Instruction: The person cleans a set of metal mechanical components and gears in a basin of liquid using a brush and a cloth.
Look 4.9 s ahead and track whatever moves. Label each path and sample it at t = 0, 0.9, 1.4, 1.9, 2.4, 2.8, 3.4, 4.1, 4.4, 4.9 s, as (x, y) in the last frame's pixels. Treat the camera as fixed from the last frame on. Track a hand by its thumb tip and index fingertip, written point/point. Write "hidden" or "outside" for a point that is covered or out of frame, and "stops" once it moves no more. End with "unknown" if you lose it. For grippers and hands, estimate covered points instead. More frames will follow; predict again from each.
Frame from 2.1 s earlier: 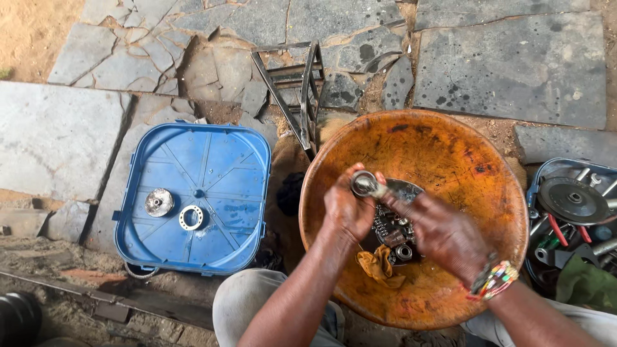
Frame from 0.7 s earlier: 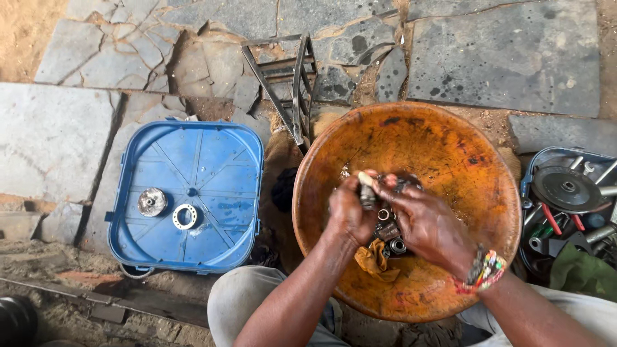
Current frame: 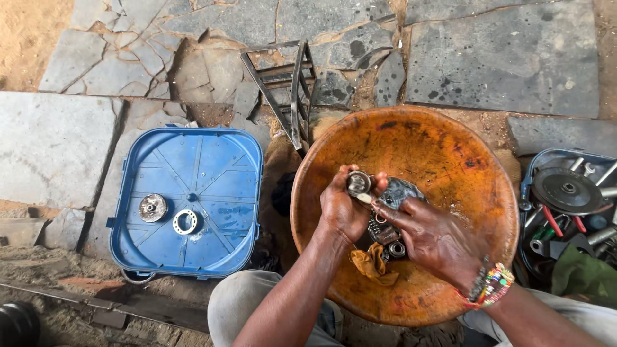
steel shaft with bearing: (358, 183) (345, 180) (351, 187) (360, 196) (371, 208) (367, 200) (364, 193) (362, 183) (368, 186) (386, 196)
white toothbrush: (371, 202) (370, 200) (374, 193) (378, 198) (377, 199) (377, 189) (384, 196) (376, 196) (372, 201) (411, 181)
left hand: (341, 170)/(355, 172) (332, 161)/(343, 163) (335, 168)/(347, 172) (343, 168)/(358, 177) (361, 172)/(377, 189) (358, 173)/(368, 176) (349, 168)/(367, 175) (349, 169)/(361, 170) (356, 177)/(367, 173) (372, 186)/(387, 174)
right hand: (408, 229)/(376, 206) (398, 226)/(375, 200) (401, 224)/(380, 199) (406, 226)/(383, 199) (421, 223)/(384, 203) (409, 220)/(391, 202) (416, 210)/(394, 196) (406, 223)/(384, 202) (403, 229)/(373, 208) (439, 203)/(415, 175)

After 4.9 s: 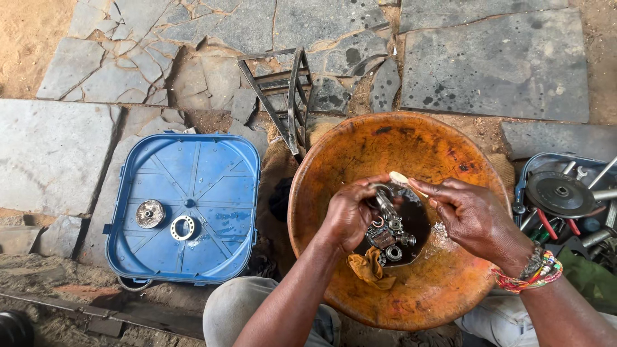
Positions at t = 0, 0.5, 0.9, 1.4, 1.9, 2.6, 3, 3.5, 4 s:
steel shaft with bearing: (384, 200) (394, 207) (386, 198) (364, 180) (368, 197) (359, 190) (363, 189) (345, 182) (344, 183)
white toothbrush: (409, 185) (408, 196) (401, 194) (411, 200) (379, 187) (400, 178) (416, 199) (400, 194) (396, 205)
left hand: (370, 190)/(384, 178) (395, 208)/(400, 191) (385, 202)/(391, 187) (362, 185)/(365, 166) (355, 180)/(362, 173) (348, 177)/(362, 175) (355, 177)/(352, 169) (351, 173)/(328, 160) (348, 171)/(324, 158)
right hand: (436, 207)/(412, 179) (445, 210)/(416, 198) (436, 209)/(406, 193) (436, 214)/(414, 201) (408, 210)/(401, 210) (431, 194)/(410, 179) (441, 212)/(424, 198) (416, 217)/(405, 196) (425, 221)/(389, 202)

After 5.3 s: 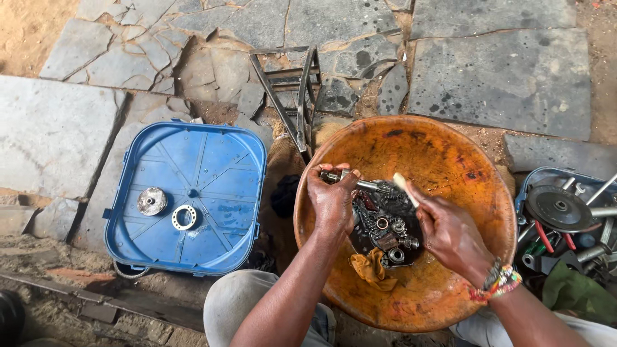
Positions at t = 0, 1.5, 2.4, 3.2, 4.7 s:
steel shaft with bearing: (349, 180) (381, 191) (381, 194) (380, 200) (378, 207)
white toothbrush: (409, 192) (411, 198) (410, 176) (412, 175) (413, 181)
left hand: (356, 173)/(330, 167) (376, 193)/(385, 169) (386, 195)/(389, 176) (381, 195)/(386, 181) (374, 193)/(388, 174)

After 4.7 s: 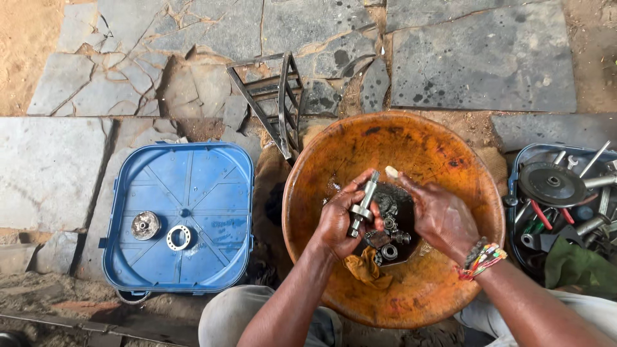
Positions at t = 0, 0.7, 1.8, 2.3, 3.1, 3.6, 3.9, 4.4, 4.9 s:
white toothbrush: (397, 176) (388, 177) (383, 179) (375, 182) (387, 207) (381, 184) (376, 187) (383, 189) (381, 190)
left hand: (358, 193)/(371, 172) (359, 190)/(373, 173) (363, 192)/(376, 181) (358, 186)/(369, 178) (355, 187)/(366, 171) (358, 189)/(373, 178) (360, 188)/(372, 173) (376, 199)/(374, 176) (381, 209)/(379, 185)
right hand: (420, 202)/(404, 178) (412, 204)/(398, 186) (408, 205)/(395, 186) (400, 208)/(384, 182) (415, 228)/(389, 208) (399, 208)/(382, 184) (402, 213)/(384, 188) (407, 212)/(388, 190) (406, 215)/(390, 192)

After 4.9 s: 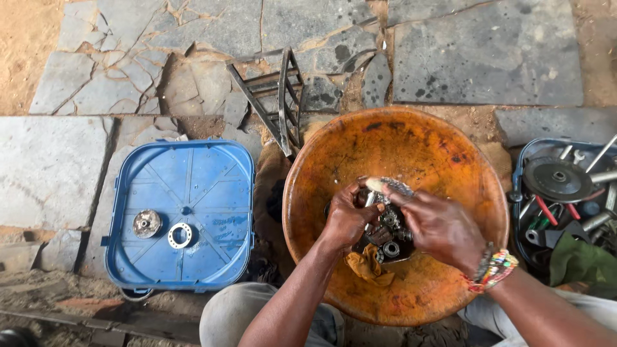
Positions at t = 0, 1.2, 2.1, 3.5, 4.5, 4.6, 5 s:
steel shaft with bearing: (370, 200) (361, 215) (352, 202) (339, 184) (356, 206) (364, 223) (359, 219)
white toothbrush: (382, 188) (379, 184) (394, 206) (381, 202) (411, 236) stops
left hand: (382, 207)/(379, 183) (357, 187)/(372, 176) (337, 184)/(352, 183) (323, 166)/(337, 165) (344, 200)/(347, 194) (350, 211)/(350, 199) (295, 173)/(319, 194)
right hand: (407, 213)/(390, 190) (404, 211)/(384, 184) (404, 221)/(389, 201) (401, 242)/(373, 212) (406, 232)/(396, 228) (394, 233)/(387, 245) (377, 237)/(375, 227)

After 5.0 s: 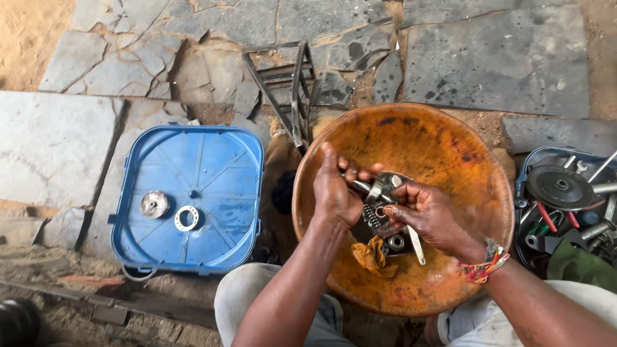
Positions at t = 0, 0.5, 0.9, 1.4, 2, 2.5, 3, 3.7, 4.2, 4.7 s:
steel shaft with bearing: (374, 191) (372, 169) (376, 166) stops
left hand: (322, 145)/(341, 166) (375, 165)/(378, 151) stops
right hand: (388, 209)/(385, 202) (409, 173)/(402, 166) (412, 162)/(401, 168) (417, 170)/(406, 166) (418, 175)/(407, 165) (412, 177)/(404, 173) (416, 170)/(404, 177) (413, 175)/(401, 173) (413, 171)/(400, 177) (414, 175)/(403, 167)

